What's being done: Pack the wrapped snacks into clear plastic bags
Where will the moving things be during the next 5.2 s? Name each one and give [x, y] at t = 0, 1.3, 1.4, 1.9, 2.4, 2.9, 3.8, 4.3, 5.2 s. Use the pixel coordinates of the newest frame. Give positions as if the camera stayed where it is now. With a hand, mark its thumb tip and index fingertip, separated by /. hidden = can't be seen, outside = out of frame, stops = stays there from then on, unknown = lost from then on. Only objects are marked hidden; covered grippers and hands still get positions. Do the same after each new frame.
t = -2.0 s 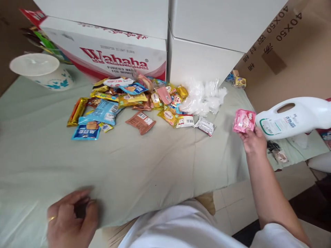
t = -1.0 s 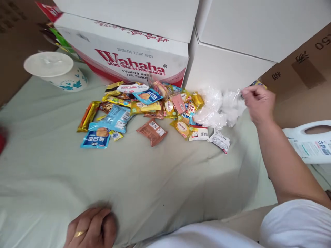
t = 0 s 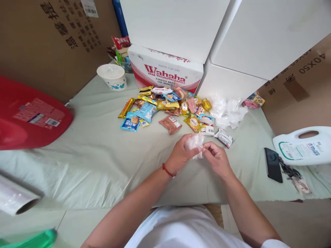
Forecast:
crumpled clear plastic wad: [195, 145] [188, 148] [188, 145] [184, 148] hidden hidden hidden hidden hidden
clear plastic wrap sheet: hidden hidden hidden hidden hidden [189, 143] [193, 148] [190, 154] [194, 151]
left hand: [202, 146]/[195, 133] [182, 142]/[187, 132] [188, 151]/[185, 131] [180, 146]/[187, 134] [178, 141]/[185, 135] [186, 143]/[184, 142] [187, 149]/[182, 153] [182, 143]/[187, 142] [181, 139]/[181, 138]
right hand: [201, 147]/[202, 151] [192, 143]/[191, 144] [193, 142]/[194, 143] [189, 151]/[189, 150] unknown

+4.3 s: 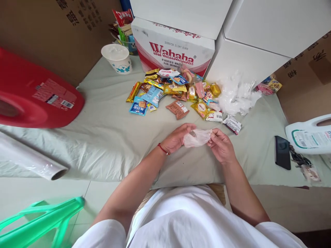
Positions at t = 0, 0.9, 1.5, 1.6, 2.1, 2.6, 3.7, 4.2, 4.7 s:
clear plastic wrap sheet: [197, 138] [201, 137] [201, 135] [200, 134] [198, 139] [202, 138] [200, 149] [199, 148] [212, 153]
left hand: [190, 127]/[194, 128] [188, 123]/[187, 124] [193, 133]/[190, 126] [194, 134]/[190, 127] [194, 131]/[192, 130] [187, 124]/[184, 127] [176, 143]/[174, 134] [215, 174]/[204, 158] [188, 138]/[187, 144]
right hand: [212, 133]/[212, 136] [217, 126]/[217, 128] [211, 136]/[216, 125] [207, 140]/[211, 125] [197, 133]/[194, 132] [216, 129]/[218, 131] [225, 131]/[225, 135] [224, 131]/[223, 135] [223, 136]/[224, 137]

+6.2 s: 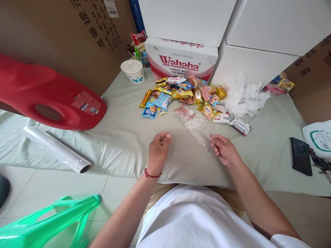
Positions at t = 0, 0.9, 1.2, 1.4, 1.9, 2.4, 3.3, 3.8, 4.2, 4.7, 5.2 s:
clear plastic wrap sheet: [198, 127] [236, 140] [241, 144] [241, 144] [209, 138] [173, 147] [191, 152] [192, 148] [187, 150] [186, 148] [185, 149]
light blue snack packet: [163, 101] [163, 101] [163, 101] [163, 101] [163, 101] [163, 101] [163, 101] [163, 101] [163, 101] [161, 103] [185, 124]
right hand: [210, 137]/[212, 140] [220, 152]/[220, 159] [220, 157]/[220, 164] [216, 158]/[216, 163] [228, 155]/[228, 159] [203, 140]/[203, 144] [215, 137]/[216, 139] [223, 136]/[222, 136] [185, 113]/[188, 104] [169, 100]/[162, 98] [186, 129]/[181, 116]

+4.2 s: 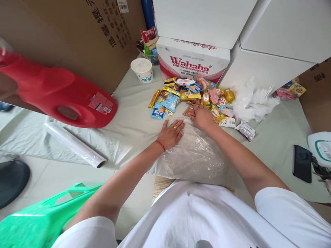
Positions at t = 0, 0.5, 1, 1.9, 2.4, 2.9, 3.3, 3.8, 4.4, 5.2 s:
clear plastic wrap sheet: [193, 153] [193, 150] [192, 151] [192, 154] [192, 154] [192, 154] [189, 155] [190, 155] [191, 142] [188, 140]
light blue snack packet: [171, 102] [169, 105] [193, 129] [192, 142] [192, 142] [195, 147] hidden hidden hidden hidden
blue cracker packet: [158, 113] [158, 113] [158, 113] [160, 111] [149, 109] [194, 141] [189, 141] stops
left hand: [182, 132]/[186, 123] [181, 131]/[184, 122] [181, 131]/[184, 121] [161, 117]/[159, 108] [150, 109]/[152, 110] [193, 136]/[190, 129] [179, 178]/[180, 171] [172, 167]/[175, 169] [186, 129]/[183, 131] [186, 159]/[193, 156]
right hand: [192, 116]/[195, 107] [177, 102]/[170, 99] [194, 134]/[189, 120] [218, 152]/[213, 149] [229, 154]/[223, 152] [207, 149]/[200, 146] [193, 149]/[188, 145] [193, 145]/[187, 142] [195, 140]/[188, 141] [195, 139]/[187, 141]

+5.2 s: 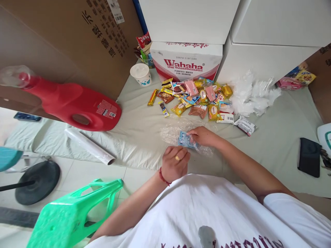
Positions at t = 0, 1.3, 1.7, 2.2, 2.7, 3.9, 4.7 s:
clear plastic wrap sheet: [185, 138] [193, 140] [183, 138] [186, 139] [188, 141] [194, 142] [253, 120]
blue cracker packet: [186, 139] [191, 140] [189, 144] [185, 139] [185, 140] [189, 140] [254, 120]
left hand: [182, 156]/[189, 153] [183, 141]/[189, 136] [184, 141]/[186, 142] [176, 137]/[175, 132] [181, 131]/[165, 119] [190, 140]/[181, 134] [173, 159]/[176, 153]
right hand: [192, 136]/[185, 138] [194, 122]/[193, 122] [191, 142]/[182, 137] [188, 149]/[180, 142] [189, 148]/[178, 144] [207, 144]/[207, 141] [258, 128]/[258, 125]

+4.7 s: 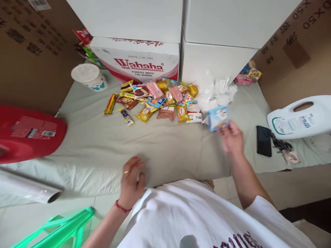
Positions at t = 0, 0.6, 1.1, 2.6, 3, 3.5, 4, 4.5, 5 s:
clear plastic wrap sheet: [217, 118] [253, 93] [250, 88] stops
blue cracker packet: [218, 118] [253, 93] [250, 88] stops
clear plastic wrap sheet: hidden hidden [219, 84] [174, 149] [174, 148] [166, 155] [174, 152] [175, 158] [174, 150]
left hand: [142, 173]/[146, 166] [135, 173]/[136, 170] [135, 173]/[136, 170] [164, 151]/[164, 154] [158, 148]/[159, 152] [153, 149]/[158, 153] [158, 149]/[160, 153] [168, 151]/[168, 153] [149, 147]/[147, 152]
right hand: [222, 124]/[222, 121] [251, 80]/[252, 78] [208, 95]/[207, 95] [184, 148]/[185, 146] [191, 143]/[193, 143] [172, 154]/[174, 156] [188, 141]/[191, 142] [183, 148]/[183, 149] [198, 139]/[202, 141]

